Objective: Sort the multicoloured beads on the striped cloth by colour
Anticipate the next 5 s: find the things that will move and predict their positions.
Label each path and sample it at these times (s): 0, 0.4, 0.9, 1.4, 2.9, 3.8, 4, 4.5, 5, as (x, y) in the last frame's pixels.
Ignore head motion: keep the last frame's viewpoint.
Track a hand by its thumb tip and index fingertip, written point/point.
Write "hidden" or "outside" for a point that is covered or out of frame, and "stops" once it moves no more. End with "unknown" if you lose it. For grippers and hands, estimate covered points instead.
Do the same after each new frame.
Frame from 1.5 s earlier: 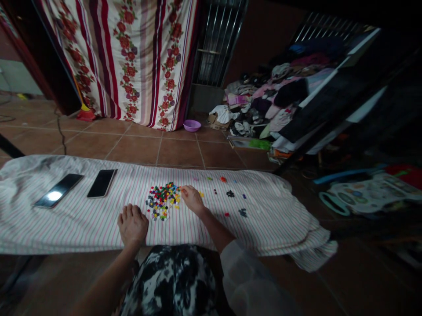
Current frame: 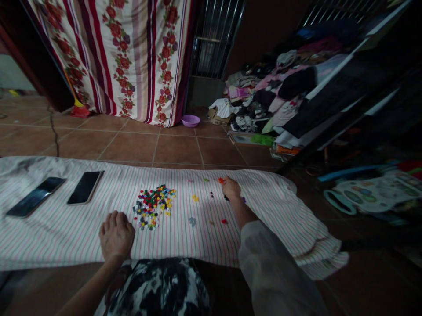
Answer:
right hand: (225, 183)/(222, 182) (221, 183)/(222, 182) (224, 183)/(222, 181) (186, 194)/(181, 192) (172, 194)/(169, 191) (170, 199)/(165, 196) stops

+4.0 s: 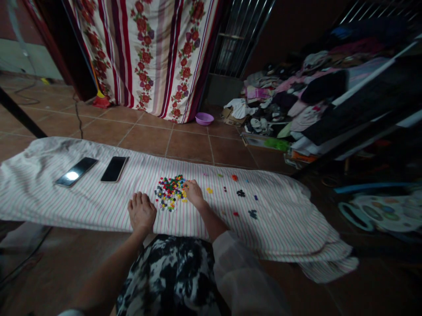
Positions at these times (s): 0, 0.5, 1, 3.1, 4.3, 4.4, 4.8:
orange bead: (185, 187) (187, 186) (186, 187) (240, 184) (239, 179) stops
right hand: (186, 188)/(182, 186) (187, 188)/(184, 186) (187, 189)/(185, 187) (240, 184)/(237, 182) (238, 180)/(235, 179) stops

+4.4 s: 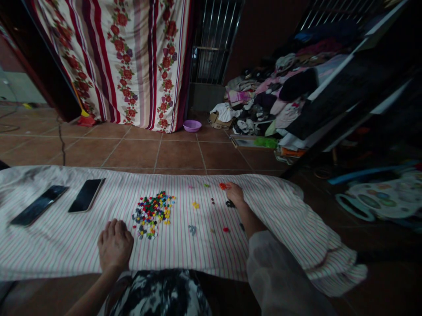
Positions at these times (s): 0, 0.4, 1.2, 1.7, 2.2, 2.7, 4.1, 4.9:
left hand: (124, 229)/(122, 223) (123, 229)/(122, 223) (125, 235)/(121, 223) (136, 256)/(133, 239) (137, 268)/(143, 252) (142, 265)/(144, 245) (153, 246)/(158, 241) (125, 229)/(120, 218)
right hand: (227, 188)/(223, 187) (227, 189)/(224, 186) (173, 237)/(165, 232) (173, 253)/(164, 248) (178, 264)/(169, 259) (178, 262)/(169, 258) (171, 249)/(164, 246) (164, 209)/(160, 208)

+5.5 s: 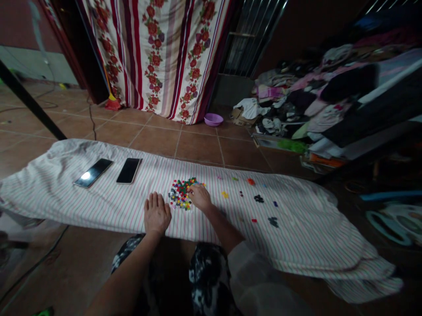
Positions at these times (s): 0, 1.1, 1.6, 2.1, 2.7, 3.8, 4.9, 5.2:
dark red bead: hidden (192, 191) (204, 200) (241, 197) (241, 192) hidden hidden hidden
right hand: (189, 193)/(187, 193) (194, 194)/(188, 191) (206, 203)/(200, 199) (243, 202)/(236, 196) (241, 196)/(238, 192) (242, 194)/(239, 195) (185, 194)/(181, 196) (184, 194)/(181, 197)

